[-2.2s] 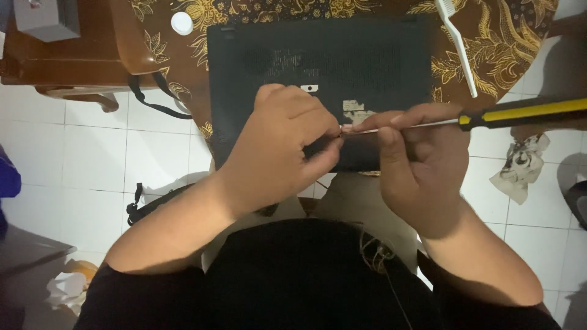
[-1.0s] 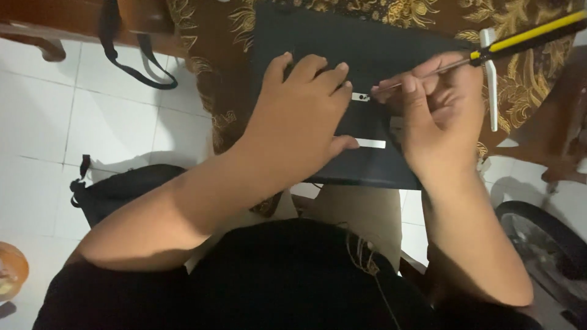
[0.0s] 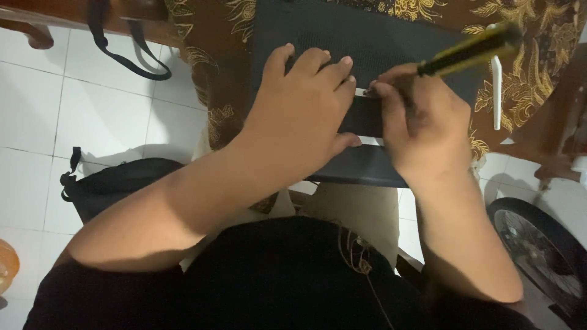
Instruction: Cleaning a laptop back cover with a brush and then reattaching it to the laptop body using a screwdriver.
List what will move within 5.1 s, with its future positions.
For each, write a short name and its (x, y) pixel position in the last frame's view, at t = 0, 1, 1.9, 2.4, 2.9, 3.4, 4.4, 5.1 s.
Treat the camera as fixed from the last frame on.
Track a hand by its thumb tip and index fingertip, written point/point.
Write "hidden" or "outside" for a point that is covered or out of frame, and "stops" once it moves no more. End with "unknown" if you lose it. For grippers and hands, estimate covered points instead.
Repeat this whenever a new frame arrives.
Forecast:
yellow and black screwdriver: (433, 67) (464, 61) (463, 84) (447, 54) (421, 131) (409, 165) (487, 173) (473, 173)
left hand: (354, 141)/(351, 81) (425, 89)/(432, 92) (403, 78)/(377, 98) (380, 82)/(368, 95) (350, 141)/(354, 115) (359, 143)/(359, 107) (368, 187)/(375, 143) (256, 144)/(233, 135)
right hand: (388, 86)/(387, 89) (444, 56)/(475, 32) (485, 66)/(472, 22) (436, 59)/(460, 7) (448, 153)/(440, 118) (386, 166)/(395, 135) (469, 168)/(464, 149) (440, 177)/(459, 189)

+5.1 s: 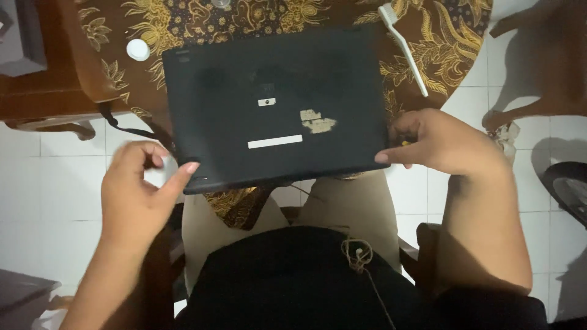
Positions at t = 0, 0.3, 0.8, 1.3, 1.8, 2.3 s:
yellow and black screwdriver: (406, 143) (413, 141) (415, 147) (395, 181) stops
left hand: (193, 166)/(171, 163) (196, 187)/(204, 182) (202, 184)/(206, 190) (205, 180)/(221, 174) (196, 179)/(200, 182) (199, 185)/(220, 192)
right hand: (377, 155)/(400, 162) (385, 157)/(409, 166) (391, 150)/(405, 171) (386, 158)/(388, 163) (387, 164)/(383, 181) (384, 159)/(388, 185)

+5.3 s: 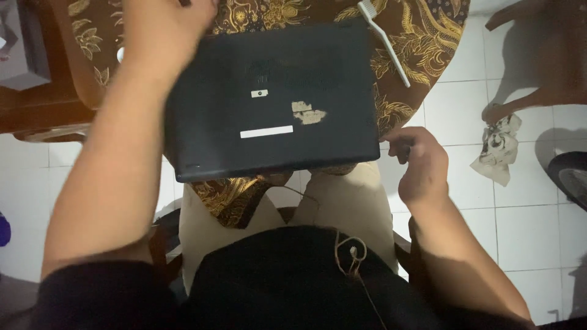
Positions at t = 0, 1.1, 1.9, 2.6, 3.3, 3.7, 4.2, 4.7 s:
yellow and black screwdriver: hidden (468, 197) (458, 195) (455, 196) (461, 175) (463, 172) (479, 165) (468, 154)
tiny black screw: hidden hidden (349, 152) (350, 152) (359, 159) (360, 159) (368, 150) (379, 159)
right hand: (422, 143)/(389, 141) (480, 202)/(525, 212) (469, 197)/(512, 206) (467, 201)/(509, 205) (479, 174)/(509, 176) (483, 173)/(506, 171) (498, 160)/(533, 158) (481, 145)/(536, 129)

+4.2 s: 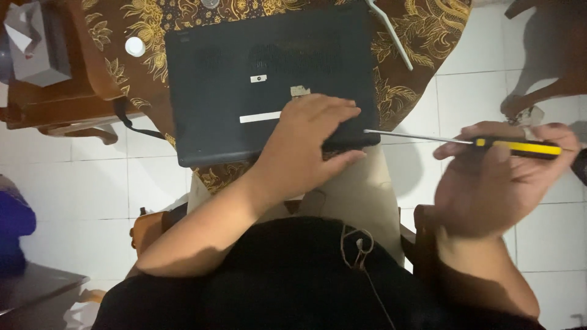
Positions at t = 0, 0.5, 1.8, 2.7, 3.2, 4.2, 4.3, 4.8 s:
yellow and black screwdriver: (481, 143) (462, 125) (417, 122) (423, 114) (422, 114) (402, 111) (415, 116) (408, 112)
left hand: (362, 154)/(359, 109) (351, 127)/(364, 99) (344, 118)/(360, 99) (345, 117)/(360, 98) (383, 146)/(387, 118) (385, 136)/(389, 134) (395, 142)/(385, 135) (379, 130)/(398, 125)
right hand: (500, 137)/(538, 133) (475, 115)/(531, 92) (417, 119)/(457, 91) (410, 102)/(442, 81) (400, 94)/(430, 74) (405, 112)/(427, 76) (404, 106)/(435, 85) (425, 103)/(443, 64)

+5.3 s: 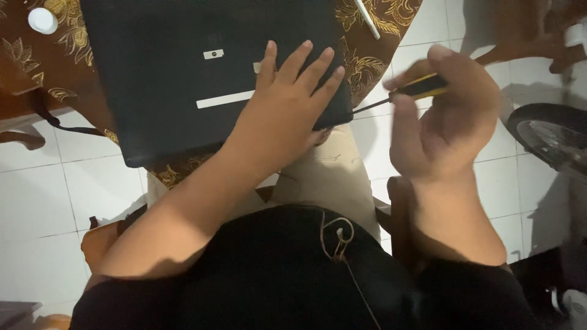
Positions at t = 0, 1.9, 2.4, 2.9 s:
yellow and black screwdriver: (398, 95) (362, 103) (367, 99) (385, 91)
right hand: (404, 87)/(441, 57) (342, 116)/(341, 79) (350, 108)/(347, 79) (381, 104)/(380, 62)

